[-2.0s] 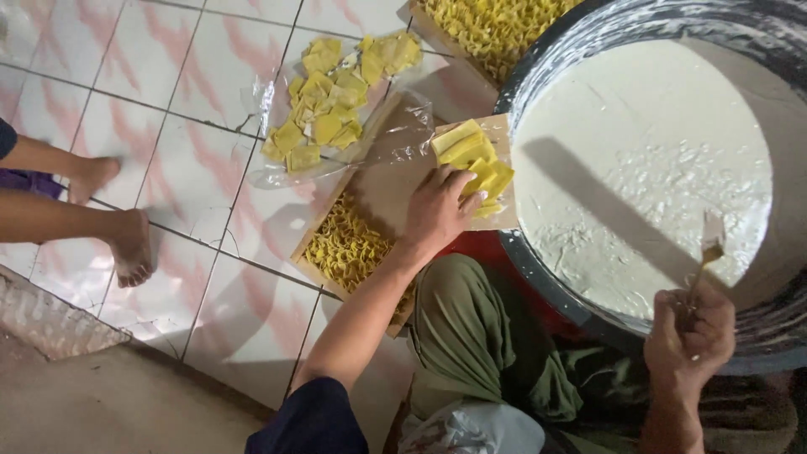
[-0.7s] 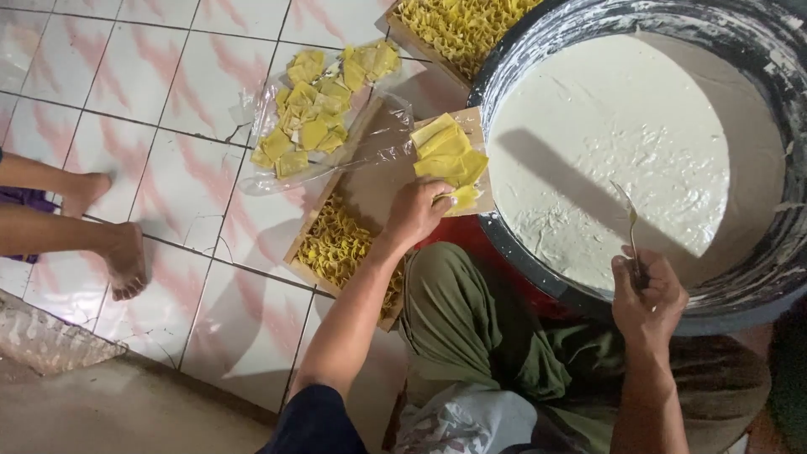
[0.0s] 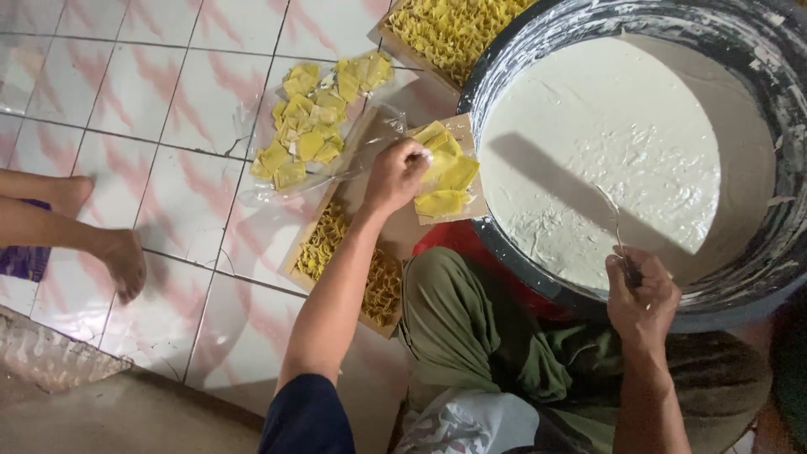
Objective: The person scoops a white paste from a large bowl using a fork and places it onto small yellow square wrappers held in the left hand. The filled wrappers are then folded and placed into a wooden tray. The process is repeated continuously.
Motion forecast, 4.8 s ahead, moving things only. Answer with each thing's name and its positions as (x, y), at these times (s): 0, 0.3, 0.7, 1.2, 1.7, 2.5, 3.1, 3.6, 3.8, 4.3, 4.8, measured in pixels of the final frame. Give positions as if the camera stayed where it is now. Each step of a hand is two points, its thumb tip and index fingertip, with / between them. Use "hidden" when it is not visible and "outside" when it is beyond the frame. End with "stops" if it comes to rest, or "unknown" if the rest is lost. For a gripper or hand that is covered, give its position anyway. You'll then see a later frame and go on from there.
gold metal fork: (617, 224) (638, 219) (589, 177) (617, 185) (580, 254) (561, 260) (597, 232) (647, 258) (686, 246) (695, 245) (709, 258)
yellow square wrapper: (441, 154) (437, 167) (525, 229) (545, 248) (496, 214) (468, 200) (590, 199) (579, 195) (585, 214) (618, 255) (633, 261)
left hand: (431, 155)/(426, 158) (414, 159)/(419, 164) (527, 236)/(519, 215) (541, 259)/(548, 230) (497, 212)/(496, 191) (448, 186)/(454, 186) (553, 173)/(579, 191) (553, 177)/(568, 178) (566, 190)/(578, 197) (604, 261)/(609, 243) (605, 262)/(612, 244)
right hand: (614, 261)/(621, 250) (620, 253)/(618, 264) (542, 235)/(550, 224) (562, 232)/(575, 230) (605, 260)/(598, 253) (599, 268)/(584, 261) (596, 268)/(611, 244) (674, 294)/(671, 280) (654, 282)/(666, 264) (631, 262)/(642, 253) (653, 269)/(660, 262)

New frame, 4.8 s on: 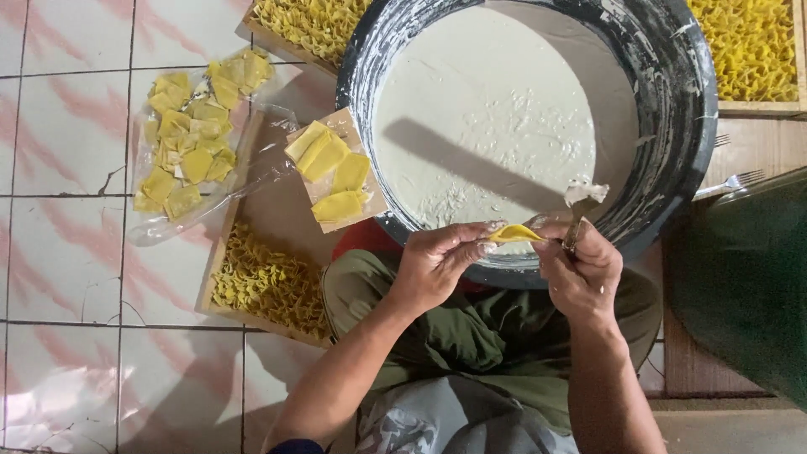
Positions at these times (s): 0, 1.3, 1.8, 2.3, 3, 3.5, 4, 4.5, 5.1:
gold metal fork: (577, 217) (518, 208) (542, 219) (530, 214) (528, 187) (528, 190) (502, 176) (339, 123) (351, 114)
yellow square wrapper: (514, 235) (490, 249) (248, 257) hidden hidden hidden hidden hidden hidden
yellow square wrapper: hidden hidden hidden hidden hidden hidden hidden (308, 151) (271, 176)
left hand: (488, 242)/(491, 223) (459, 256)/(492, 252) (254, 264)/(249, 259) (337, 279)/(338, 281) (315, 177)/(316, 161) (310, 160)/(317, 164) (310, 172)/(314, 172) (318, 167)/(318, 165) (251, 174)/(257, 174)
right hand: (535, 237)/(539, 229) (488, 244)/(514, 217) (531, 228)/(520, 234) (515, 230)/(524, 254) (508, 231)/(523, 208) (510, 233)/(518, 219) (483, 214)/(477, 212) (317, 168)/(323, 168) (341, 163)/(347, 170)

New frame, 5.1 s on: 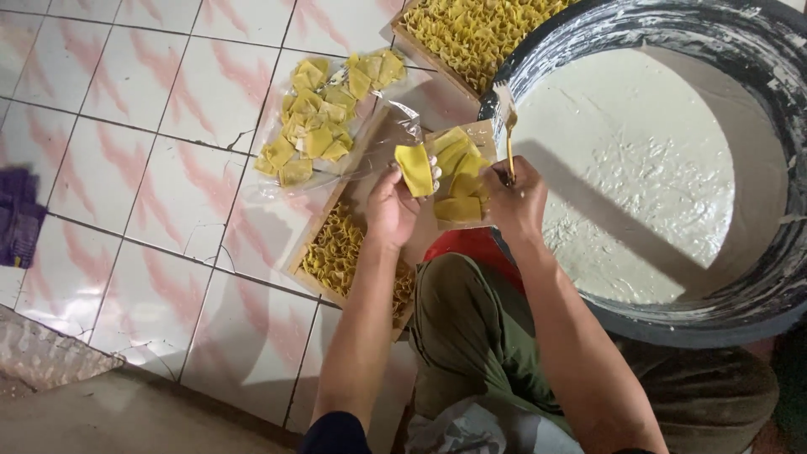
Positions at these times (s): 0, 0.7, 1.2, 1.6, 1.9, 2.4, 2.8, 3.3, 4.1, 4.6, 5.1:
gold metal fork: (509, 130) (529, 155) (559, 177) (642, 199) (697, 215) (694, 218) (665, 214) (643, 219) (575, 271) (600, 264) (625, 246)
yellow square wrapper: (415, 170) (496, 204) (516, 232) (577, 231) (607, 244) (603, 240) (592, 244) (537, 211) (507, 207) (512, 206) (602, 214)
left hand: (398, 164)/(403, 165) (492, 208)/(475, 176) (512, 207)/(508, 206) (570, 241)/(566, 231) (581, 219)/(580, 220) (566, 221)/(566, 211) (562, 214)/(565, 211) (521, 194)/(520, 205) (489, 193)/(491, 195) (495, 190)/(499, 192) (571, 193)/(585, 195)
right hand: (484, 173)/(487, 181) (502, 193)/(505, 214) (528, 220)/(529, 226) (608, 231)/(606, 224) (659, 257)/(648, 250) (654, 259)/(646, 260) (644, 251)/(628, 257) (643, 252)/(640, 233) (608, 286)/(587, 282) (634, 284)/(616, 271) (628, 286)/(641, 262)

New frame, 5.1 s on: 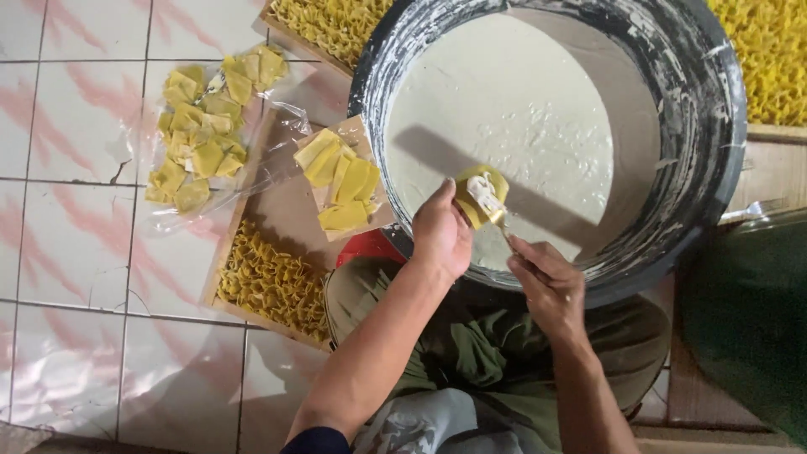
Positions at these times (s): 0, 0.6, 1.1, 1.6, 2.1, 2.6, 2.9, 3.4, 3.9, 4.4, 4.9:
gold metal fork: (502, 224) (561, 223) (572, 216) (561, 232) (524, 227) (418, 176) (384, 170) (388, 171) (496, 211) (564, 236) (553, 226)
yellow square wrapper: (480, 195) (471, 210) (496, 241) (500, 242) (461, 248) (371, 230) (360, 223) (326, 260) (179, 277) (251, 272) (308, 256)
left hand: (447, 180)/(463, 178) (447, 192)/(458, 197) (478, 247)/(489, 233) (479, 255)/(477, 237) (450, 253)/(451, 248) (363, 246)/(357, 228) (346, 238)/(375, 226) (309, 261)/(324, 255) (173, 291)/(170, 280) (246, 280)/(248, 273) (308, 257)/(310, 253)
right hand: (512, 263)/(517, 239) (544, 262)/(553, 240) (518, 243)/(531, 229) (522, 246)/(522, 241) (464, 248)/(480, 239) (382, 233)/(398, 188) (365, 234)/(378, 179) (386, 228)/(397, 181) unknown

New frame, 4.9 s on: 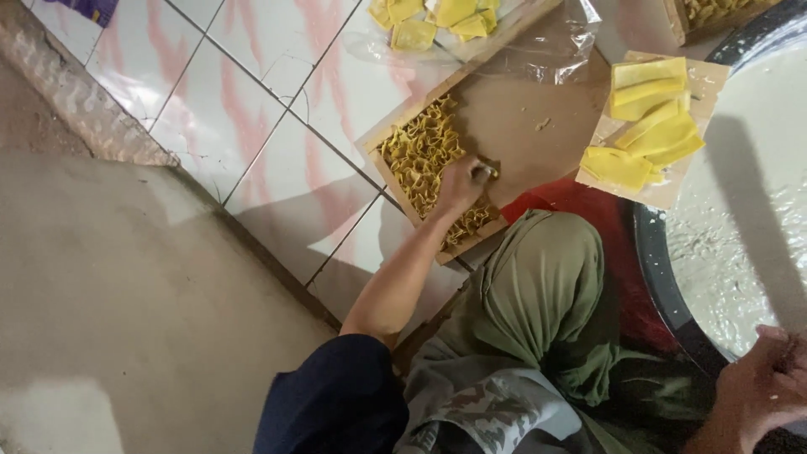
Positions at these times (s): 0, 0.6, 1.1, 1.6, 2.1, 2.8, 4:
gold metal fork: outside outside outside (798, 321) outside (804, 316) outside
yellow square wrapper: hidden hidden hidden hidden (653, 131) (662, 123) (686, 135)
left hand: (489, 174)/(492, 171) (490, 191)/(496, 190) (472, 183)/(483, 189) (497, 182)/(491, 175) (599, 161)/(607, 140) (648, 116)/(646, 114) (669, 118)/(670, 104)
right hand: (777, 344)/(755, 336) (789, 338)/(805, 328) (773, 346)/(774, 334) (784, 342)/(795, 326) (772, 336)/(798, 327) (769, 339)/(793, 322) (795, 292)/(775, 288)

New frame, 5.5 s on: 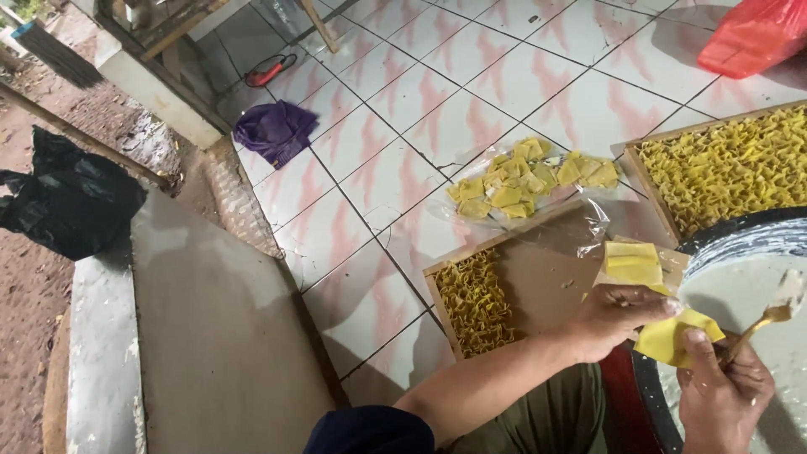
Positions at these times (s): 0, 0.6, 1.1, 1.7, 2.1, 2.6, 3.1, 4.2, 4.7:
gold metal fork: (760, 324) (773, 335) (796, 375) (707, 445) (694, 440) (765, 428) outside outside outside
yellow square wrapper: (676, 337) (680, 333) (647, 336) (653, 316) (655, 316) (742, 390) (756, 381) outside outside
left hand: (674, 316)/(678, 310) (676, 314)/(670, 325) (643, 312)/(641, 316) (640, 290)/(641, 292) (641, 290)/(643, 291) (717, 355)/(724, 364) (739, 350)/(743, 355) (773, 450)/(791, 445) (781, 450)/(795, 449)
right hand: (692, 331)/(695, 332) (700, 339)/(706, 341) (781, 409)/(778, 383) outside outside/(715, 453) outside outside outside outside

